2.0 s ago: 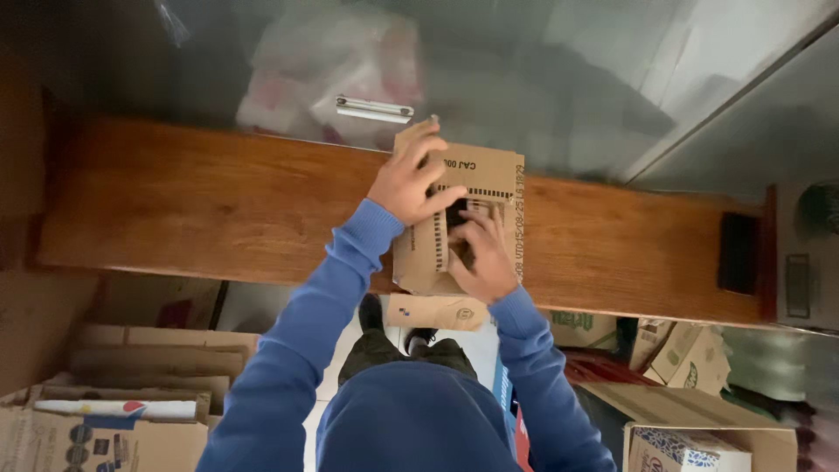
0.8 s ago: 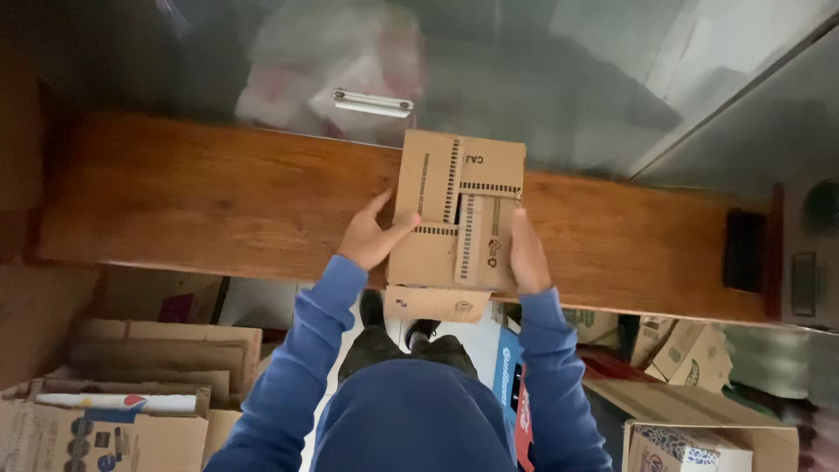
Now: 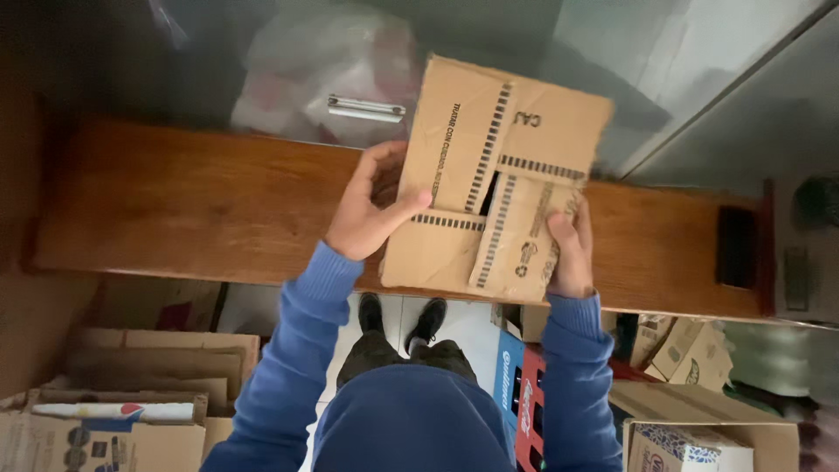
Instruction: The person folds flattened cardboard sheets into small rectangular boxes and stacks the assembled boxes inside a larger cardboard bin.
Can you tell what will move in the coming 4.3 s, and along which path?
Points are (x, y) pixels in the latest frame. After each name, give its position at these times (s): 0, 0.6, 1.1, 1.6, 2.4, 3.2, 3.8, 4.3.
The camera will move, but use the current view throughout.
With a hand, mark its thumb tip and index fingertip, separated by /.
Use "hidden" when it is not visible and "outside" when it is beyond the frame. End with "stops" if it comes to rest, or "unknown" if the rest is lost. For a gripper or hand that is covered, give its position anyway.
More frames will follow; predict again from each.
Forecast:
small brown Triple cardboard box: (493, 184) (463, 207) (440, 209) (437, 203) (444, 222) (454, 223) (452, 226) (454, 219)
left hand: (435, 192)/(410, 141) (360, 212)/(372, 206) (420, 247)/(392, 186) (425, 185)/(397, 149) (437, 202)/(444, 178) (417, 191)/(432, 179) (405, 191)/(420, 182) (401, 199)/(416, 187)
right hand: (541, 209)/(561, 178) (500, 267)/(515, 206) (490, 254)/(481, 220) (491, 255)/(485, 246) (434, 213)/(484, 191) (505, 203)/(518, 195) (525, 200)/(537, 196) (530, 202)/(536, 198)

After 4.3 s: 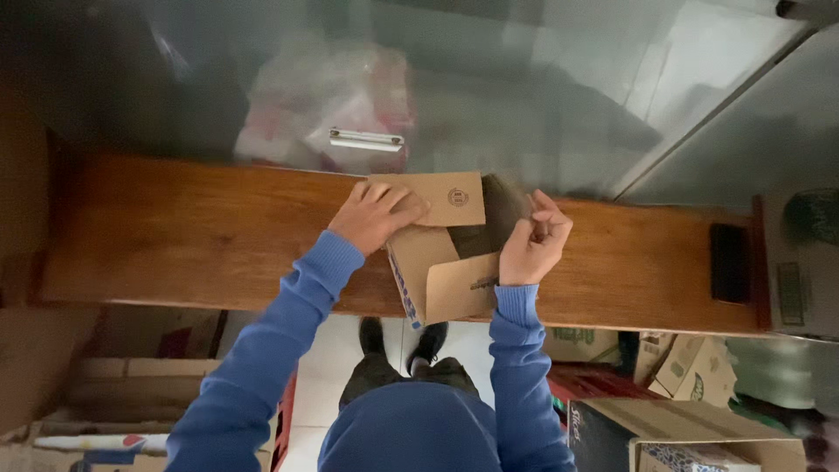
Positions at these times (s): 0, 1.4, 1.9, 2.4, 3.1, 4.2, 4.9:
small brown Triple cardboard box: (452, 244) (438, 257) (440, 255) (437, 258) (433, 258) (452, 214) (428, 242)
left hand: (400, 226)/(414, 214) (430, 261)/(400, 273) (422, 275)/(391, 278) (427, 321)/(422, 300) (404, 236)/(360, 212) (325, 213)/(360, 206) (368, 222)/(354, 218)
right hand: (526, 226)/(531, 223) (462, 291)/(487, 274) (474, 280)/(497, 275) (471, 281)/(489, 269) (456, 278)/(481, 239) (554, 238)/(534, 225) (480, 234)/(490, 219)

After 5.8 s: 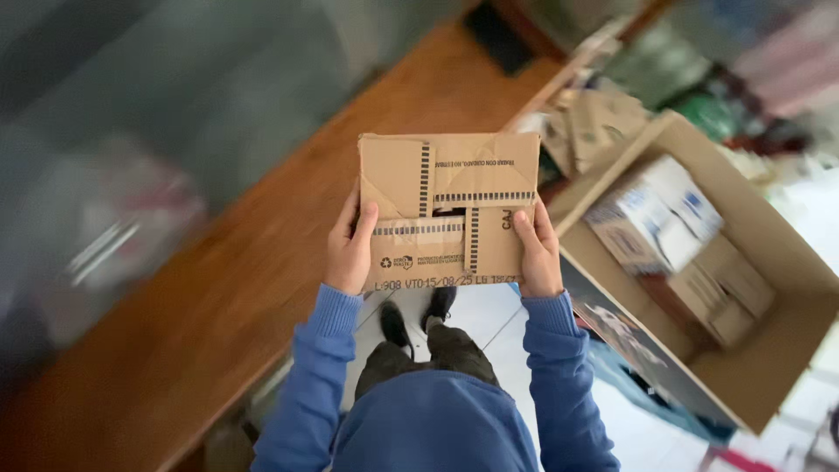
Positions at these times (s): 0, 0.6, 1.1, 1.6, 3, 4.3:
small brown Triple cardboard box: (448, 211) (667, 248) (689, 248) (679, 231) (739, 297) hidden
left hand: (374, 203)/(362, 180) (658, 201)/(623, 179) (681, 205)/(656, 188) (665, 192)/(641, 177) (699, 274)/(701, 250) (400, 283)/(405, 271)
right hand: (517, 210)/(529, 185) (709, 287)/(722, 275) (719, 294)/(724, 289) (693, 275)/(715, 274) (725, 344)/(761, 352) (413, 273)/(412, 280)

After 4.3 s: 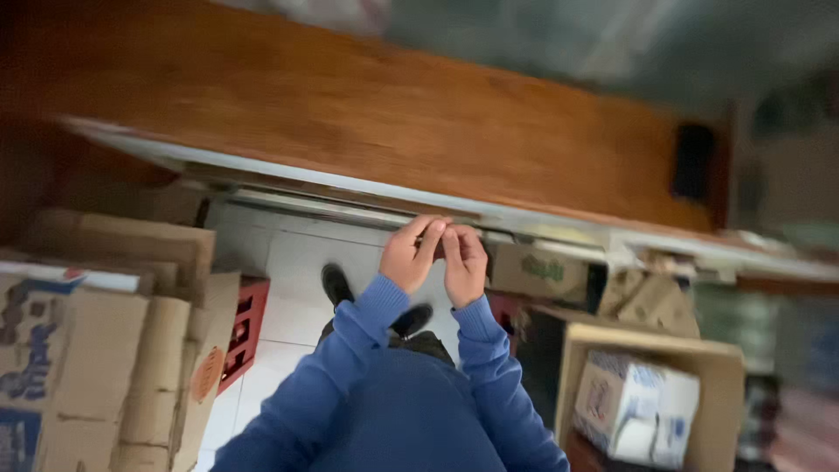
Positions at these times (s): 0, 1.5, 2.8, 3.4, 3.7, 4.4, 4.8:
brown Triple cardboard box with torn flap edge: (55, 374) outside outside (238, 15) (336, 20) outside outside
left hand: (439, 221)/(449, 219) (167, 370)/(122, 392) (30, 298)/(45, 325) (275, 18)/outside outside (244, 5)/(306, 38) outside/(228, 6)
right hand: (450, 229)/(443, 233) (121, 310)/(149, 273) (268, 139)/(275, 120) (459, 125)/(472, 90) (500, 172)/(508, 156) outside (534, 22)/(523, 29)

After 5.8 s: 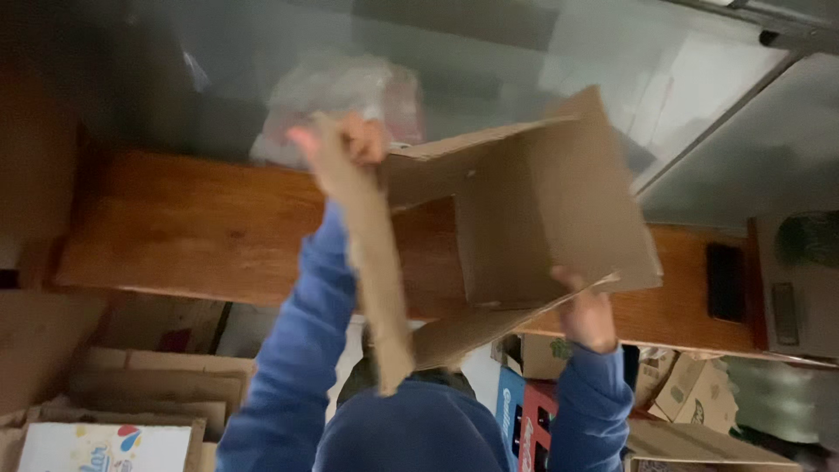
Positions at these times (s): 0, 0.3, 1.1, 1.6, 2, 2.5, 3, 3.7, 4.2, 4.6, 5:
brown Triple cardboard box with torn flap edge: (478, 236) (511, 245) (484, 263) (486, 257) (481, 250) (460, 231) (468, 239) (475, 238) (475, 240) (461, 239) (454, 244)
left hand: (286, 128)/(343, 158) (388, 131)/(406, 166) (349, 114)/(375, 178) (371, 137)/(378, 143) (349, 227)/(366, 212) (357, 220)/(364, 200) (408, 299)/(380, 195) (389, 278)/(384, 223) (441, 305)/(450, 244) (470, 241)/(467, 196) (473, 196)/(472, 177)
right hand: (560, 268)/(562, 262) (567, 286)/(565, 284) (555, 297)/(552, 280) (545, 290)/(550, 274) (544, 280)/(548, 264) (509, 272)/(505, 256) (520, 292)/(538, 251) (468, 257)/(496, 166) (506, 301)/(488, 256) (476, 232)/(511, 188) (484, 254)/(494, 198)

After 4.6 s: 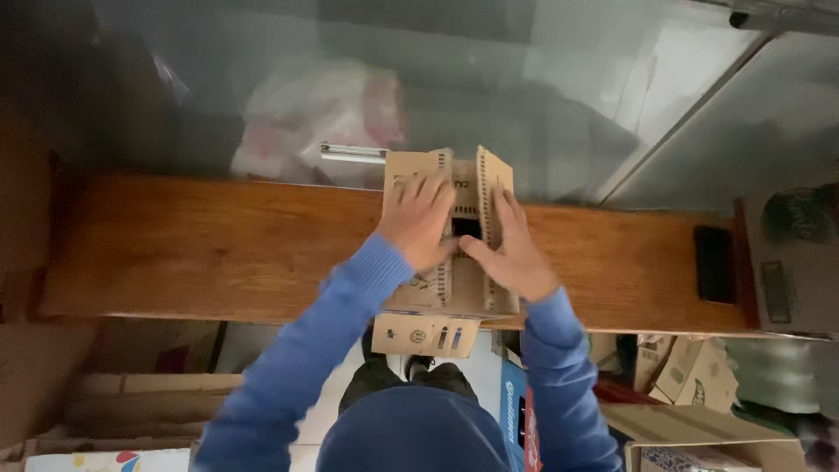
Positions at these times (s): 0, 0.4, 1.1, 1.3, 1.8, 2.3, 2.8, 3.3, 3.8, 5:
brown Triple cardboard box with torn flap edge: (448, 244) (442, 249) (440, 248) (440, 251) (439, 253) (436, 254) (442, 250) (455, 249) (458, 188) (433, 228)
left hand: (458, 245)/(452, 200) (458, 199)/(456, 179) (456, 159)/(446, 156) (470, 201)/(450, 191) (444, 229)/(409, 210) (439, 217)/(441, 197) (420, 230)/(384, 194) (418, 233)/(380, 188) (266, 247)/(337, 185) (421, 278)/(418, 223)
right hand: (461, 237)/(495, 188) (471, 258)/(478, 201) (462, 280)/(450, 242) (445, 284)/(436, 236) (433, 272)/(431, 256) (424, 288)/(419, 256) (497, 220)/(484, 213) (528, 243)/(514, 221) (631, 275)/(572, 261) (455, 269)/(453, 243)

